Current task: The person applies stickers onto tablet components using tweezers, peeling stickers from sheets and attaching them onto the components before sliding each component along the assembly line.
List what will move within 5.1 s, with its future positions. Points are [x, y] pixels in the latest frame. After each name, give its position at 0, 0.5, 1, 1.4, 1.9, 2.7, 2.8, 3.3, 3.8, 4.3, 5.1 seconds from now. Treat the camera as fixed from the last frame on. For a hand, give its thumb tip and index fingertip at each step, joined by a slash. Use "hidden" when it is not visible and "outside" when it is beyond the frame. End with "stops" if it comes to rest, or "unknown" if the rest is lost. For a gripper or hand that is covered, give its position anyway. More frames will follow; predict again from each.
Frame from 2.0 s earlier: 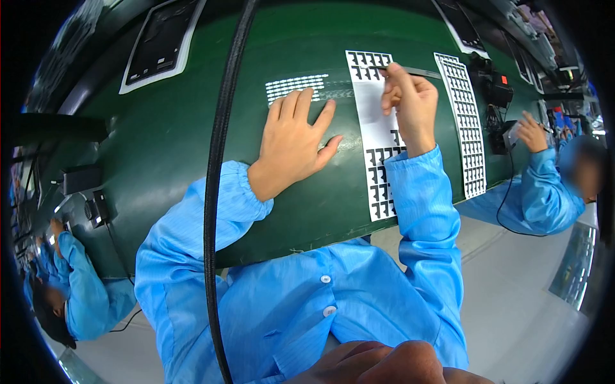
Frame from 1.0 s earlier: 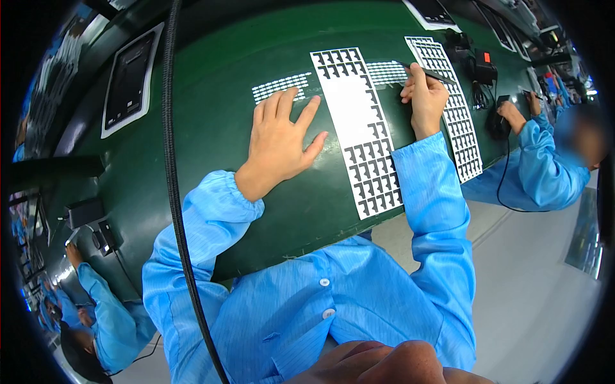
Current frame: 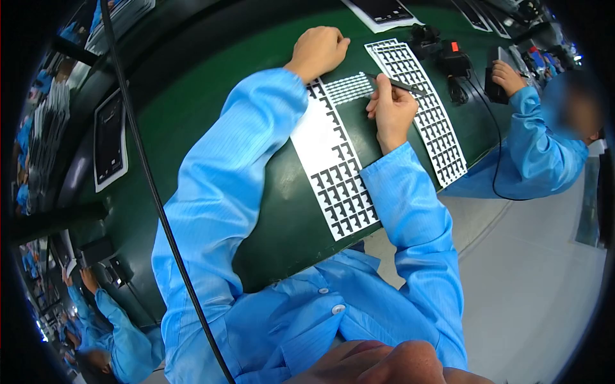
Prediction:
black tweezers: [396, 84] [394, 79] [393, 82] [389, 79] [305, 141] [309, 166] [307, 163] [307, 162] [306, 162] [306, 161] [342, 99]
black tablet housing on white foam sheet: [381, 10] [368, 3] [338, 31] [254, 224] [238, 255] [249, 244] [245, 245] [254, 236] [256, 236] [259, 235] [265, 237]
small white sticker: [362, 73] [360, 71] [359, 74] [357, 73] [270, 157] [275, 185] [273, 179] [276, 179] [275, 179] [275, 179] hidden
left hand: [345, 43]/[339, 43] [361, 18]/[353, 20] [303, 31]/[304, 32] [247, 285]/[235, 265] [242, 205]/[241, 195] [244, 180]/[250, 166] [251, 184]/[247, 165] [279, 217]/[265, 194] [279, 217]/[265, 194] [279, 217]/[268, 191] [294, 184]/[282, 157]
right hand: [380, 75]/[374, 90] [377, 71]/[372, 83] [377, 74]/[371, 90] [374, 74]/[369, 80] [294, 145]/[290, 158] [291, 175]/[297, 182] [289, 170]/[294, 177] [288, 170]/[294, 177] [287, 169]/[295, 178] [288, 169]/[295, 179] [323, 105]/[330, 113]

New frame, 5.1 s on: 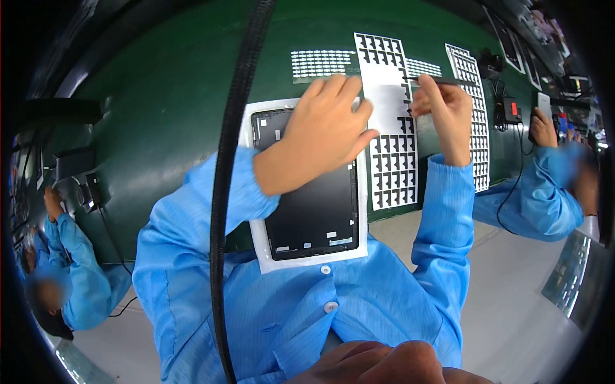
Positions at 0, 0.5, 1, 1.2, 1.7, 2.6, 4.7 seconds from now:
black tweezers: [440, 81] [415, 51] [438, 42] [426, 67] [371, 103] [370, 102] hidden
black T-shaped sticker: [381, 59] [387, 57] [405, 44] [381, 70] [327, 116] [327, 117] hidden
left hand: [366, 137]/[367, 105] [390, 112]/[390, 76] [391, 113]/[393, 78] [380, 114]/[378, 80] [314, 178]/[312, 140] stops
right hand: [424, 77]/[419, 86] [403, 51]/[402, 61] [430, 40]/[418, 48] [417, 66]/[403, 77] [349, 109]/[348, 118] [348, 109]/[350, 120] unknown

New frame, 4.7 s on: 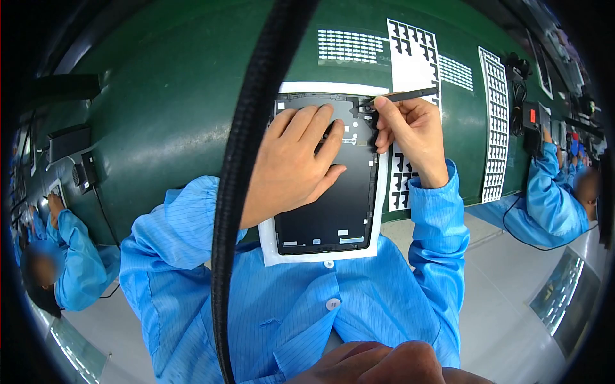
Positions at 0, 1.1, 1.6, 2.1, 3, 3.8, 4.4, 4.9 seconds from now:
black tweezers: hidden [403, 97] [402, 96] [402, 96] [402, 95] [423, 94] [438, 94] [450, 97]
black T-shaped sticker: hidden [355, 106] [353, 106] [354, 105] [355, 106] hidden hidden [368, 109]

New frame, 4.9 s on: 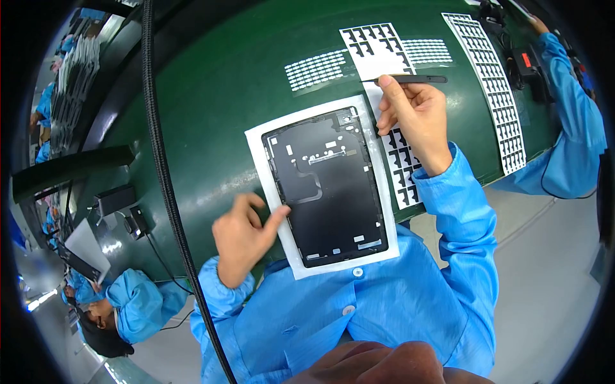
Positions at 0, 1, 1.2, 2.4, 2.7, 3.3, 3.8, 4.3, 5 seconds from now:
black tweezers: [407, 79] [436, 70] [422, 56] [371, 37] [371, 36] [455, 39] [467, 47] [464, 44] [463, 44]
black tablet housing on white foam sheet: [325, 186] [231, 11] [188, 39] stops
small white sticker: hidden hidden hidden [336, 52] [337, 51] [419, 29] [431, 33] stops
left hand: [283, 210]/[260, 208] [201, 31]/[190, 28] [287, 85]/[279, 67] [364, 101]/[352, 66] [364, 101]/[353, 67] [363, 100]/[353, 67] [393, 29]/[380, 17] outside outside
right hand: [384, 79]/[376, 89] [418, 61]/[409, 75] [399, 55]/[395, 69] [353, 40]/[360, 54] [355, 39]/[362, 55] [439, 30]/[432, 37] [451, 38]/[442, 49] [450, 35]/[442, 45] [448, 35]/[441, 44]

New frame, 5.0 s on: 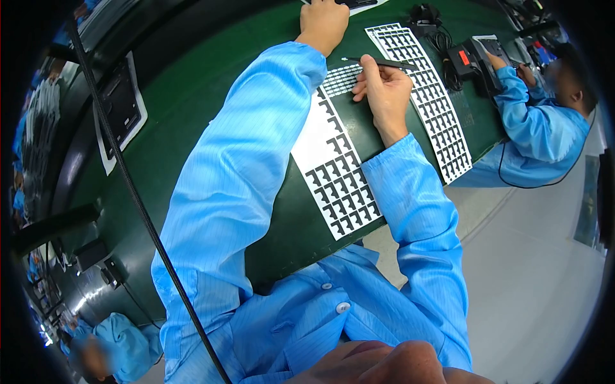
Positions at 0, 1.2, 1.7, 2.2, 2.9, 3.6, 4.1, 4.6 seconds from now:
black tweezers: [382, 62] [383, 62] [382, 62] [380, 62] [338, 101] [283, 165] [287, 162] [288, 161]
black tablet housing on white foam sheet: [354, 3] [320, 0] [305, 2] [242, 122] [240, 248] [251, 238] [251, 236] [254, 234]
small white sticker: [344, 59] [345, 59] [343, 60] [340, 61] [298, 110] [250, 181] stops
left hand: [337, 15]/[334, 15] [294, 22]/[292, 16] [278, 13]/[265, 20] [217, 168]/[204, 186] [240, 186]/[232, 174] [244, 166]/[240, 165] [250, 220]/[242, 200] [250, 218]/[244, 198]
right hand: [364, 58]/[359, 68] [364, 58]/[360, 68] [363, 58]/[359, 69] [362, 58]/[359, 69] [317, 101]/[315, 113] [263, 173]/[270, 180] stops

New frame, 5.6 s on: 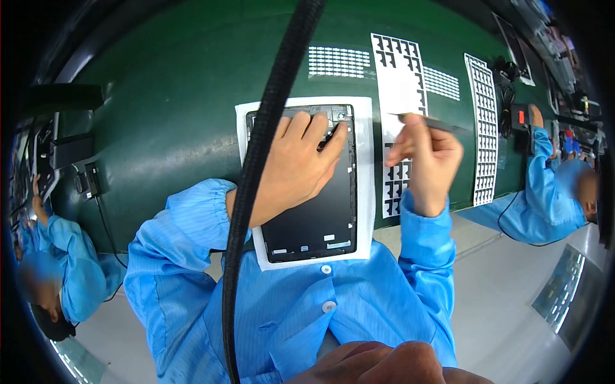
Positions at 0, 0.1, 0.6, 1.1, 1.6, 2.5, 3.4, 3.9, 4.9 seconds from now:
black tweezers: [430, 122] [453, 108] [421, 54] [452, 48] [383, 99] [362, 103] [376, 99] [387, 95] [454, 93]
black tablet housing on white foam sheet: [306, 183] [306, 183] [309, 186] [309, 186] [306, 183] [306, 183] [306, 183] [307, 184] [269, 55]
black T-shaped sticker: [390, 60] [390, 60] [394, 60] [416, 45] hidden hidden [337, 114] hidden hidden
left hand: [326, 159]/[340, 128] [336, 155]/[347, 123] [392, 113]/[400, 77] [391, 112]/[401, 73] [317, 171]/[320, 136] [319, 171]/[318, 139] [319, 169]/[326, 124] [324, 162]/[320, 113] [206, 43]/[202, 41]
right hand: [408, 116]/[398, 125] [435, 101]/[425, 110] [412, 53]/[411, 62] [446, 46]/[427, 54] [360, 105]/[356, 114] [349, 107]/[350, 114] [349, 107]/[349, 118] [369, 95]/[363, 108] [444, 84]/[425, 87]

